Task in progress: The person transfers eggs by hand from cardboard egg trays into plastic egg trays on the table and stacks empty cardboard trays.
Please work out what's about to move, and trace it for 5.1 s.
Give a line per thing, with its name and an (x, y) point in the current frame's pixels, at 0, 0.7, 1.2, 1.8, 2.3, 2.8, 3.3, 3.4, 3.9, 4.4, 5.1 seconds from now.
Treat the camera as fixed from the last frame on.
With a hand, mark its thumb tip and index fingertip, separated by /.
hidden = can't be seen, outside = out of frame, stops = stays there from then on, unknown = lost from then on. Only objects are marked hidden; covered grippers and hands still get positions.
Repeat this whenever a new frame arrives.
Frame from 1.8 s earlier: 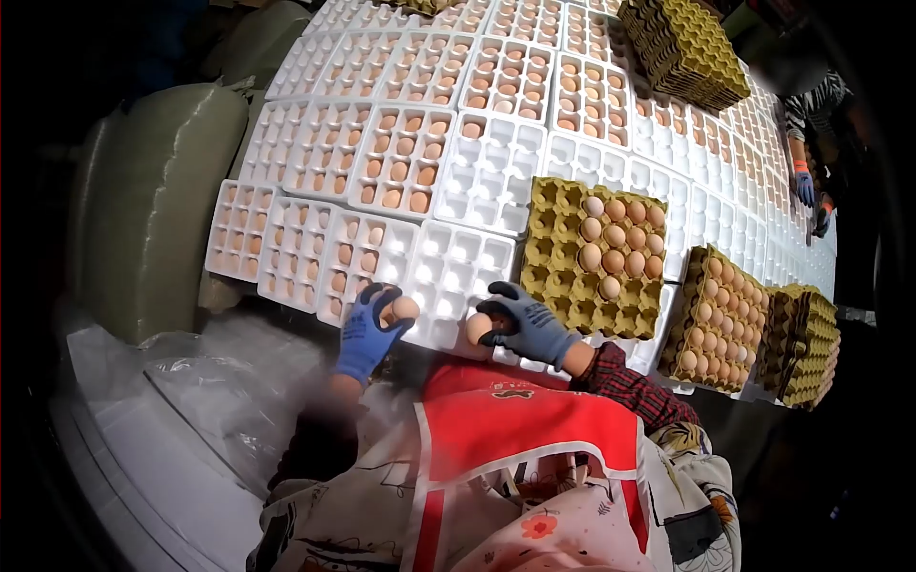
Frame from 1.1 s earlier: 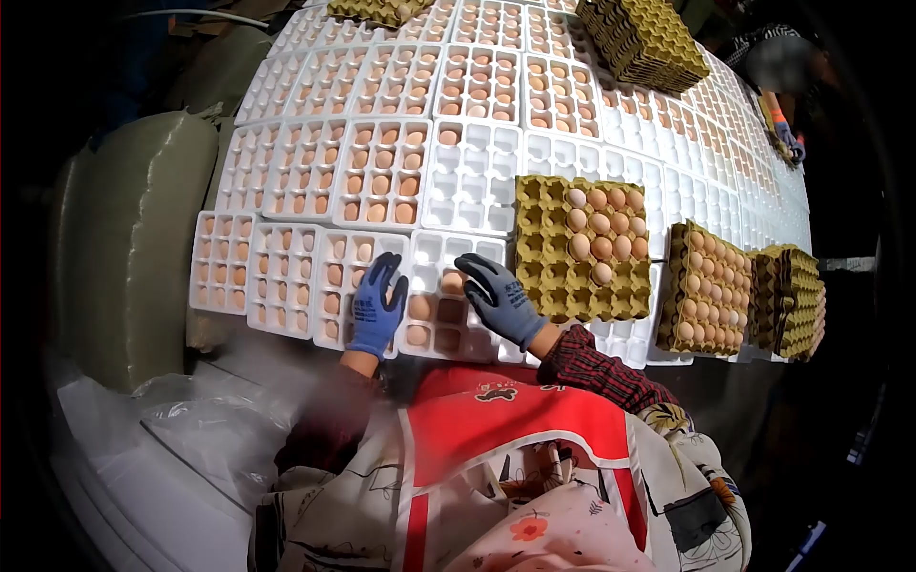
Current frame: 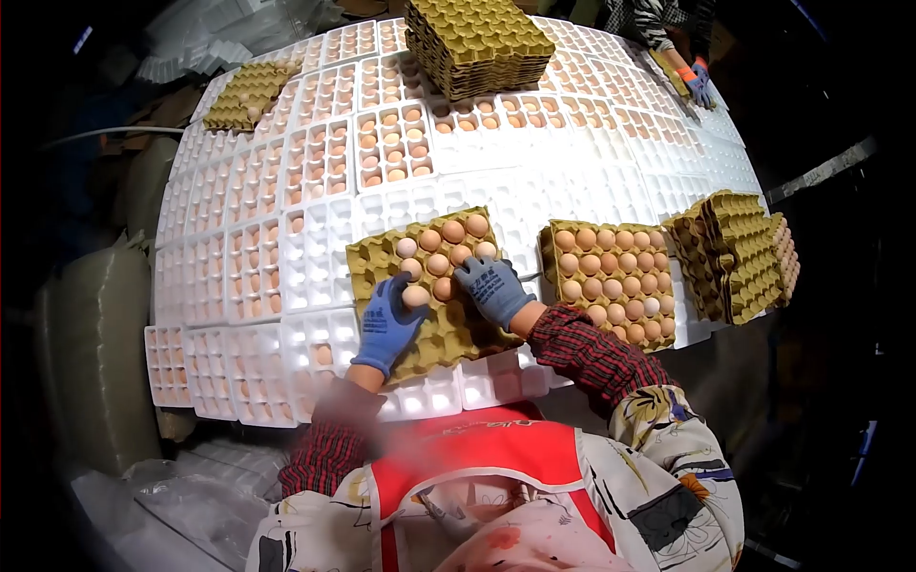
handful of brown eggs: (415, 296) hidden hidden (289, 362) (273, 333) hidden hidden hidden hidden hidden hidden
handful of brown eggs: hidden (468, 229) (483, 274) (336, 358) (312, 352) hidden hidden hidden hidden hidden hidden
handful of brown eggs: hidden hidden hidden hidden hidden (424, 251) (424, 251) (424, 251) (411, 239) (389, 244) (358, 254)
handful of brown eggs: hidden hidden hidden hidden hidden hidden hidden (482, 250) (483, 248) (453, 230) (447, 210)
left hand: (424, 306)/(412, 287) (451, 302)/(446, 275) (414, 283)/(402, 254) (301, 367)/(285, 353) (285, 342)/(286, 324) (290, 336)/(286, 324) (322, 331)/(320, 326) (345, 315)/(341, 306) (405, 243)/(409, 227) (388, 240)/(391, 220) (367, 262)/(351, 244)
right hand: (470, 282)/(469, 280) (465, 255)/(462, 246) (482, 287)/(477, 250) (348, 364)/(329, 346) (310, 340)/(297, 312) (458, 309)/(461, 285) (495, 292)/(485, 276) (499, 288)/(487, 274) (492, 258)/(483, 248) (461, 232)/(455, 218) (450, 220)/(449, 198)

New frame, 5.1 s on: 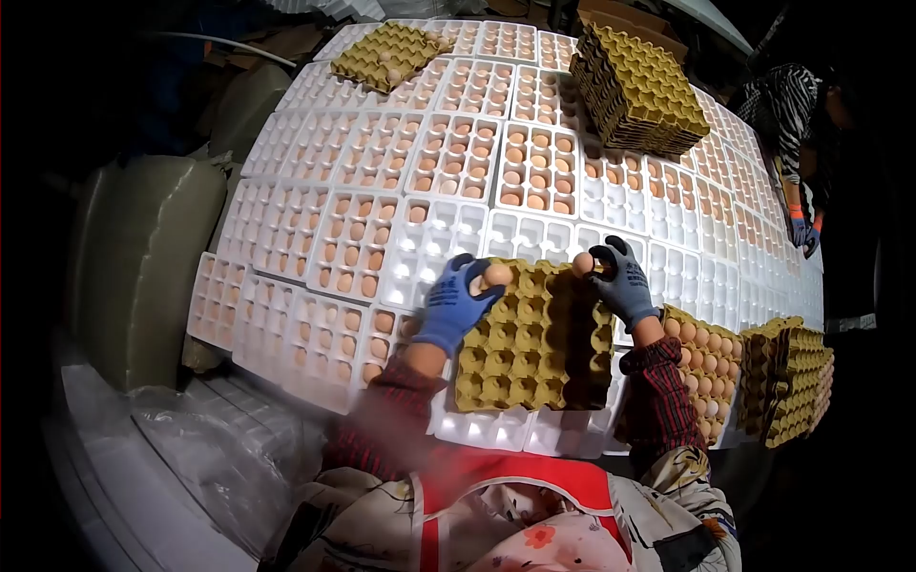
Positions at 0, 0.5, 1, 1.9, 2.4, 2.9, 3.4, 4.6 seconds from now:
yellow cardboard egg tray: (534, 336) (534, 336) (534, 336) (534, 336) (567, 335) (794, 377) (805, 375) (799, 391)
handful of brown eggs: (587, 265) (430, 263) hidden hidden hidden hidden hidden hidden
left hand: (501, 291)/(487, 264) (408, 272)/(410, 252) (443, 227)/(439, 206) (450, 369)/(441, 340) (486, 401)/(500, 365) (641, 456)/(650, 437) (666, 461)/(678, 441) (660, 418)/(663, 400)
right hand: (588, 276)/(593, 253) (427, 263)/(418, 244) (552, 318)/(557, 291) (483, 242)/(493, 212) (641, 370)/(658, 360) (789, 437)/(801, 437) (794, 427)/(804, 431) (671, 424)/(680, 410)

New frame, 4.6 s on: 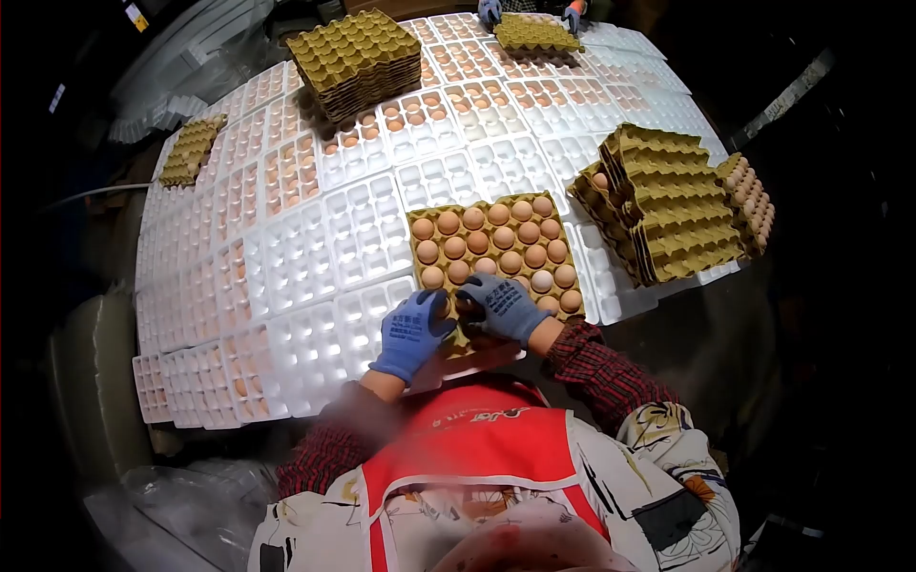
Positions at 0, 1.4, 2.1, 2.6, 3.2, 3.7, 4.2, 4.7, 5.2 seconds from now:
handful of brown eggs: hidden (303, 408) (285, 379) hidden hidden hidden hidden hidden hidden
handful of brown eggs: (468, 306) (423, 272) hidden hidden hidden hidden hidden hidden hidden
handful of brown eggs: hidden hidden hidden hidden (493, 301) (501, 293) (488, 275) (320, 378) (292, 391)
handful of brown eggs: hidden hidden hidden hidden (602, 285) (604, 264) (522, 288) (429, 314) (304, 351)
left hand: (448, 318)/(441, 298) (307, 411)/(296, 403) (286, 382)/(282, 366) (351, 342)/(348, 322) (483, 303)/(485, 287) (498, 303)/(494, 275) (496, 303)/(490, 282) (322, 386)/(316, 378) (307, 403)/(302, 388)
right hand: (468, 318)/(469, 299) (433, 279)/(429, 255) (310, 382)/(294, 356) (508, 328)/(513, 303) (599, 272)/(593, 264) (610, 271)/(600, 244) (556, 306)/(550, 294) (432, 317)/(426, 303) (303, 360)/(305, 341)

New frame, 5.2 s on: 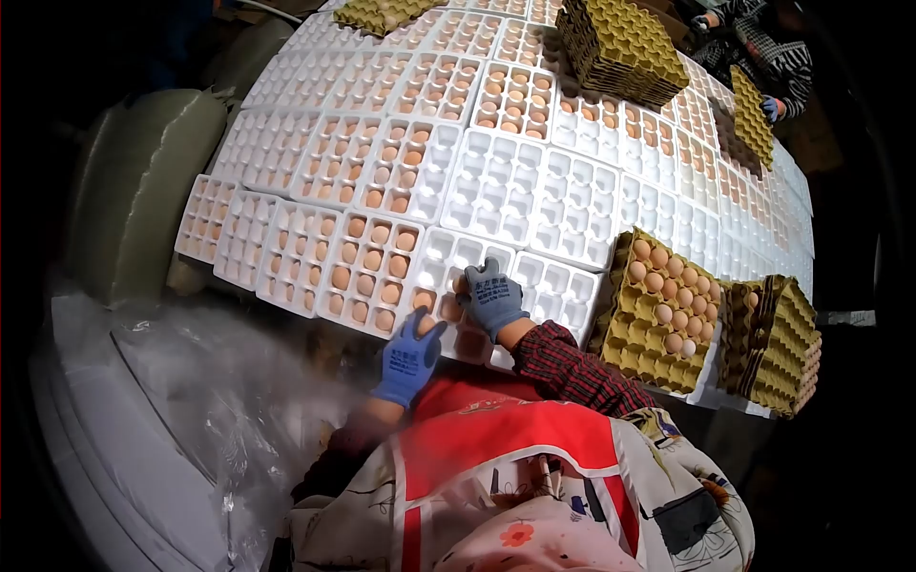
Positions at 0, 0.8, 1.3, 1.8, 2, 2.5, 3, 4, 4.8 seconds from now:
white egg: (688, 347) (688, 347) (688, 347) (688, 347) (688, 347) (688, 347) (688, 347) (688, 347) (719, 355)
handful of brown eggs: hidden (648, 271) (650, 255) (660, 258) (665, 259) (655, 244) (447, 255) hidden hidden
handful of brown eggs: hidden hidden (702, 320) (709, 280) (707, 285) (703, 298) (508, 264) (444, 240) hidden
left hand: (436, 341)/(440, 324) (504, 273)/(509, 248) (635, 283)/(644, 270) (651, 297)/(659, 279) (666, 265)/(665, 241) (654, 251)/(648, 231) (457, 261)/(440, 245) (435, 158)/(444, 139) (676, 367)/(681, 349)
right hand: (459, 296)/(470, 277) (651, 323)/(662, 304) (702, 306)/(701, 296) (702, 283)/(704, 257) (679, 272)/(679, 263) (720, 295)/(702, 277) (513, 279)/(521, 257) (445, 249)/(452, 229) (728, 365)/(724, 351)

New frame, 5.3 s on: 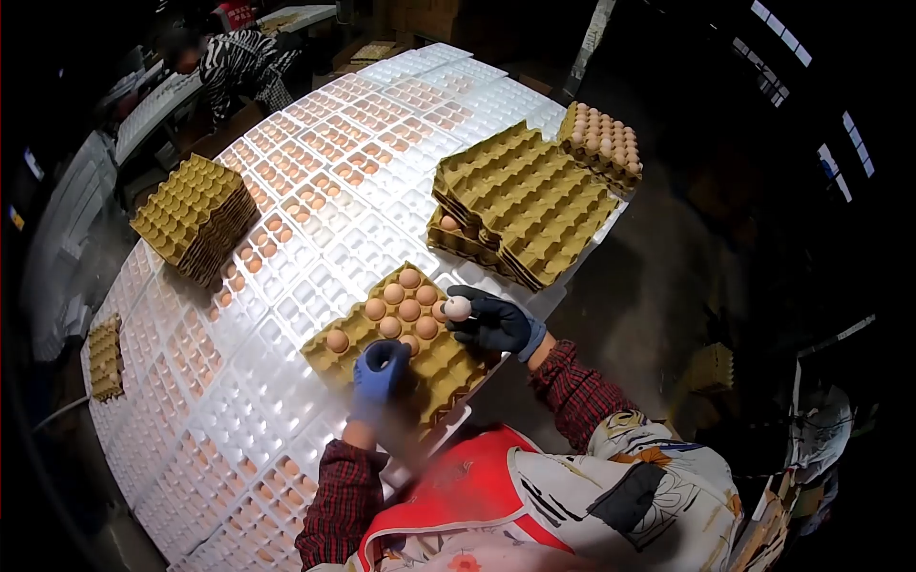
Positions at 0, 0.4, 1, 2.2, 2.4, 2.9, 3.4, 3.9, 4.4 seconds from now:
white egg: (457, 307) (464, 331) (388, 364) stops
handful of brown eggs: hidden (400, 345) hidden (351, 426) (349, 442) (248, 449) (240, 437) hidden hidden
handful of brown eggs: hidden hidden hidden (463, 278) (430, 297) (320, 378) (255, 427) hidden hidden
handful of brown eggs: hidden hidden hidden hidden hidden hidden hidden (341, 335) (368, 311)
handful of brown eggs: hidden hidden hidden hidden hidden hidden hidden (356, 320) (406, 288)
left hand: (410, 357)/(401, 343) (394, 349)/(386, 327) (333, 345)/(329, 333) (325, 419)/(351, 405) (333, 444)/(346, 423) (260, 454)/(242, 443) (236, 441)/(232, 428) (234, 430)/(221, 416) (405, 335)/(395, 319)
right hand: (476, 301)/(452, 290) (479, 332)/(456, 315) (394, 371)/(388, 351) (464, 268)/(436, 267) (420, 291)/(407, 277) (435, 286)/(416, 278) (268, 436)/(257, 434) (264, 408)/(262, 381) (419, 279)/(416, 276)

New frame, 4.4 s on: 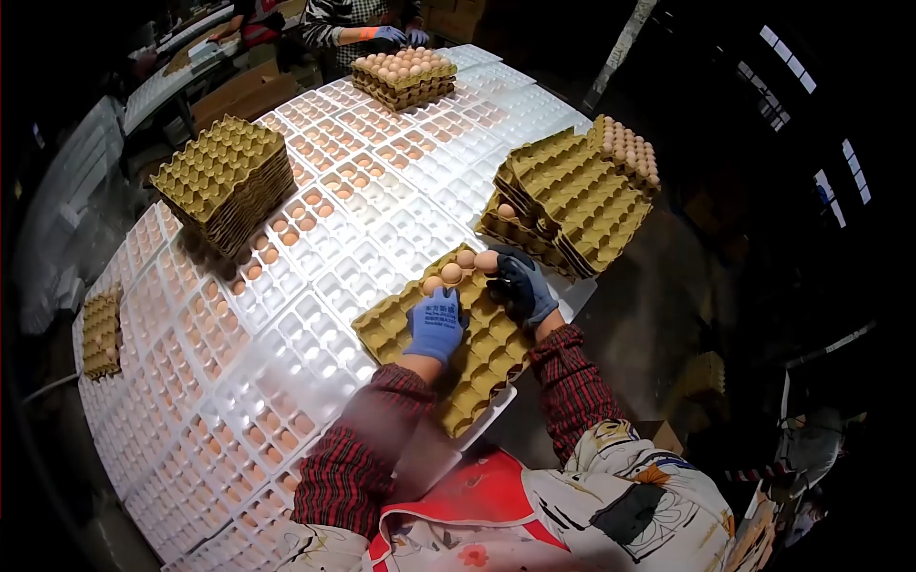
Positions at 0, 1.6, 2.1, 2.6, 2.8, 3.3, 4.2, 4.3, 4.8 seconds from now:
yellow cardboard egg tray: (447, 337) (447, 337) (447, 337) (447, 337) (463, 333) (459, 334) (602, 179) (595, 189) (588, 193)
white egg: (447, 339) (447, 339) (447, 339) (255, 344) (195, 341) (104, 333) hidden hidden hidden
handful of brown eggs: (435, 286) (208, 427) (224, 394) hidden hidden hidden hidden hidden hidden
handful of brown eggs: (488, 262) (220, 407) (244, 383) hidden hidden hidden hidden hidden hidden
left hand: (467, 313)/(456, 297) (199, 418)/(199, 414) (226, 394)/(210, 376) (459, 353)/(443, 330) (449, 336)/(440, 324) (98, 342)/(107, 338) (344, 395)/(349, 374) (396, 391)/(395, 371) (529, 378)/(518, 362)
right hand: (496, 256)/(489, 253) (236, 415)/(227, 410) (248, 374)/(237, 348) (525, 307)/(540, 286) (527, 306)/(536, 288) (530, 299)/(533, 304) (633, 218)/(633, 233) (623, 227)/(626, 246) (554, 351)/(544, 336)

